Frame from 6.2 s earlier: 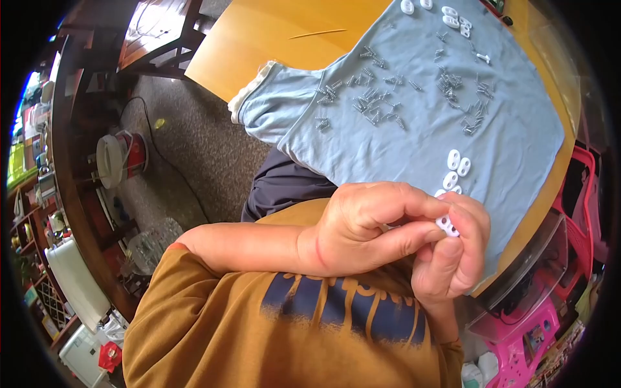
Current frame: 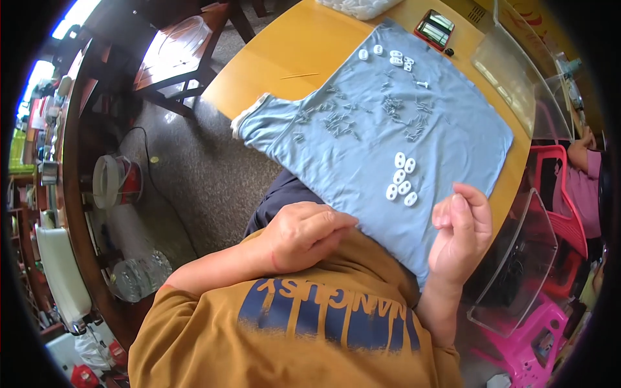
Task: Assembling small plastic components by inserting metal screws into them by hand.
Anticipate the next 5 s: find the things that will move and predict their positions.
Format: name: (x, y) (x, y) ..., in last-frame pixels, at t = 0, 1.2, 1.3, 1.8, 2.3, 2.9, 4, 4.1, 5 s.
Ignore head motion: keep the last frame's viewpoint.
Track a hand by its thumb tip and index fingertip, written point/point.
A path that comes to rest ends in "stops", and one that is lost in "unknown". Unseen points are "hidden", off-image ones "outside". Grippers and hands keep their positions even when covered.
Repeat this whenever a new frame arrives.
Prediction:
white plastic cord lock insert: (408, 67) (408, 67) (408, 67) (408, 67) (408, 67) (408, 67) hidden hidden (439, 182)
left hand: (338, 229)/(351, 219) (381, 140)/(399, 127) (383, 138)/(397, 128) (419, 177)/(435, 161) (423, 186)/(440, 170) (422, 188)/(435, 172) (403, 72)/(404, 68) (404, 64)/(408, 60) (426, 185)/(431, 178)
right hand: (460, 199)/(455, 185) (437, 179)/(436, 167) (436, 180)/(435, 168) (435, 186)/(430, 181) (435, 185)/(434, 183) (440, 186)/(434, 188) (452, 185)/(446, 187) (454, 183)/(447, 185) (453, 178)/(445, 178)

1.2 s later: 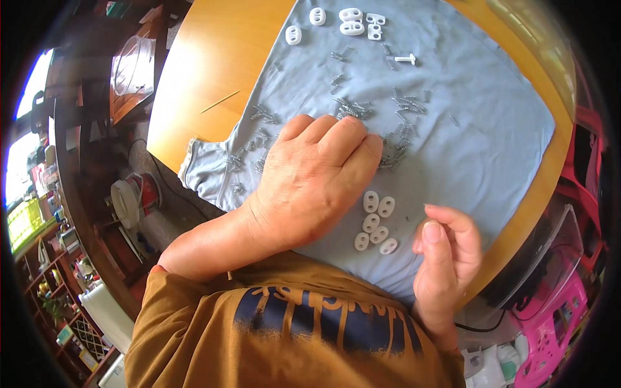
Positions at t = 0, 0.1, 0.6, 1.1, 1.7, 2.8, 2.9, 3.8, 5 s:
white plastic cord lock insert: (375, 33) (375, 33) (375, 33) (375, 33) (375, 33) hidden hidden (426, 238) (420, 238)
left hand: (350, 162)/(371, 143) (351, 160)/(369, 146) (393, 237)/(415, 225) (398, 250)/(422, 238) (395, 253)/(413, 242) (368, 42)/(370, 35) (362, 34)/(369, 25) (405, 243)/(413, 236) (408, 243)/(417, 229)
right hand: (427, 227)/(429, 207) (425, 228)/(427, 208) (418, 246)/(414, 235) (416, 249)/(418, 241) (422, 253)/(418, 245) (445, 244)/(436, 244) (449, 241)/(439, 239) (444, 244)/(436, 234) (439, 243)/(433, 233)

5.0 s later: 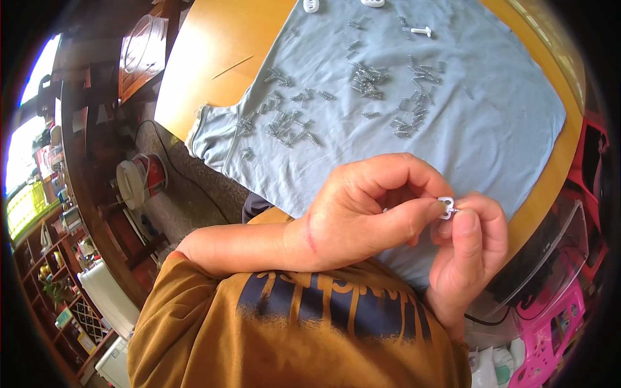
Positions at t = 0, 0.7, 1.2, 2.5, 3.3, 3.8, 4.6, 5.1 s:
white plastic cord lock insert: (445, 208) (443, 209) (441, 210) (390, 197) (345, 198) (404, 202) (411, 197) (416, 202)
white oval cord lock shell: hidden hidden hidden hidden (397, 224) (413, 213) (449, 187) (448, 190)
small metal spring: (456, 210) hidden hidden (406, 197) (364, 197) (423, 201) (429, 197) (434, 203)
left hand: (433, 212)/(442, 197) (430, 219)/(439, 203) (431, 219)/(437, 204) (378, 199)/(383, 187) (335, 199)/(340, 190) (389, 202)/(397, 191) (405, 197)/(409, 186) (409, 201)/(415, 191)
right hand: (464, 214)/(457, 204) (451, 217)/(449, 209) (457, 218)/(455, 206) (430, 211)/(433, 192) (401, 230)/(409, 222) (418, 203)/(418, 176) (472, 195)/(453, 159) (469, 201)/(453, 166)

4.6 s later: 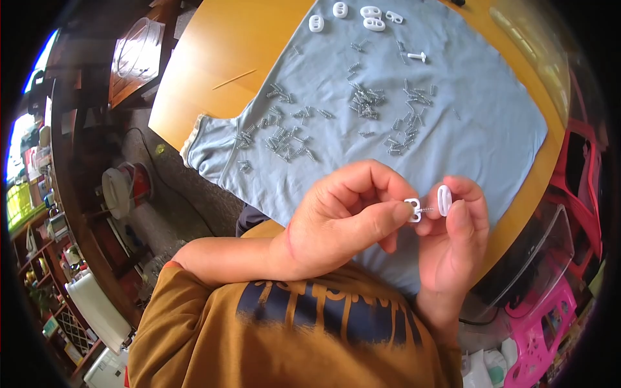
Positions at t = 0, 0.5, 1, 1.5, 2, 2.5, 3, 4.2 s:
white plastic cord lock insert: (412, 210) (417, 214) (413, 211) (414, 213) (413, 212) (414, 213) (418, 213) (420, 226)
white oval cord lock shell: (444, 200) (445, 203) (443, 209) (442, 210) (436, 210) (426, 212) (429, 208) (428, 226)
left hand: (406, 210)/(409, 200) (410, 213)/(414, 204) (403, 209)/(408, 201) (407, 212)/(411, 204) (406, 213)/(410, 204) (406, 216)/(409, 204) (405, 224)/(425, 181) (398, 240)/(416, 212)
right hand: (464, 207)/(446, 175) (461, 211)/(447, 182) (460, 204)/(436, 182) (460, 207)/(446, 189) (443, 210)/(442, 193) (437, 217)/(432, 194) (426, 226)/(429, 182) (431, 244)/(423, 196)

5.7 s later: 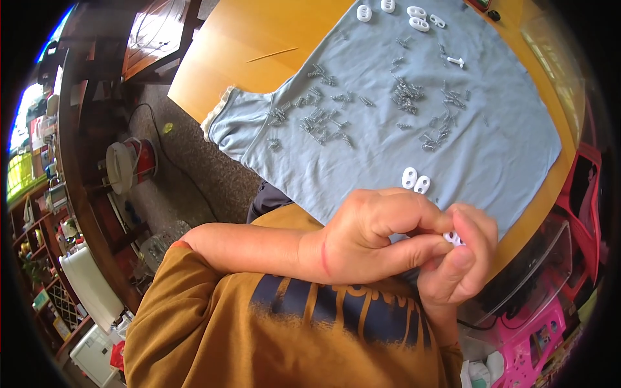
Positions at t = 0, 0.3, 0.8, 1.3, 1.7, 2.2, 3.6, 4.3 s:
white oval cord lock shell: (453, 239) (455, 234) (446, 210) hidden hidden hidden hidden hidden
white oval cord lock shell: (416, 12) (416, 12) (416, 12) (416, 12) (415, 16) (414, 22) (392, 172) (392, 172)
left hand: (438, 250)/(441, 235) (437, 246)/(449, 224) (428, 220)/(446, 200) unknown
right hand: (464, 256)/(453, 210) (464, 259)/(458, 202) (448, 237)/(459, 195) (425, 212)/(429, 190) unknown

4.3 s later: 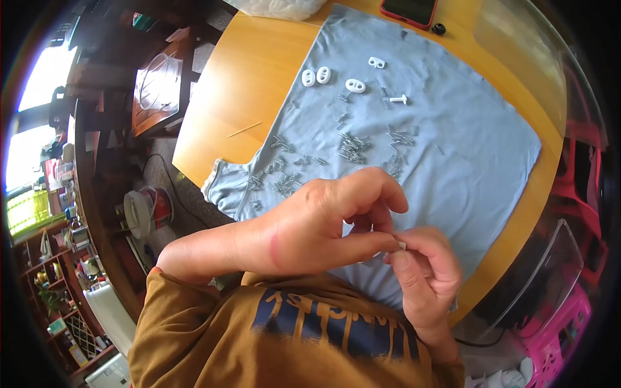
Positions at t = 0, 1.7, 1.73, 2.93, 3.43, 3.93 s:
white plastic cord lock insert: (401, 245) (475, 226) (473, 227) (368, 286) (364, 266) hidden
left hand: (382, 245)/(395, 206) (416, 185)/(424, 177) (415, 183)/(426, 173) (356, 286)/(365, 282) (352, 266)/(366, 263) (378, 249)/(391, 248)
right hand: (395, 255)/(398, 238) (483, 232)/(471, 225) (481, 232)/(469, 226) (441, 200)/(435, 178) (427, 220)/(428, 201) (399, 249)/(400, 234)

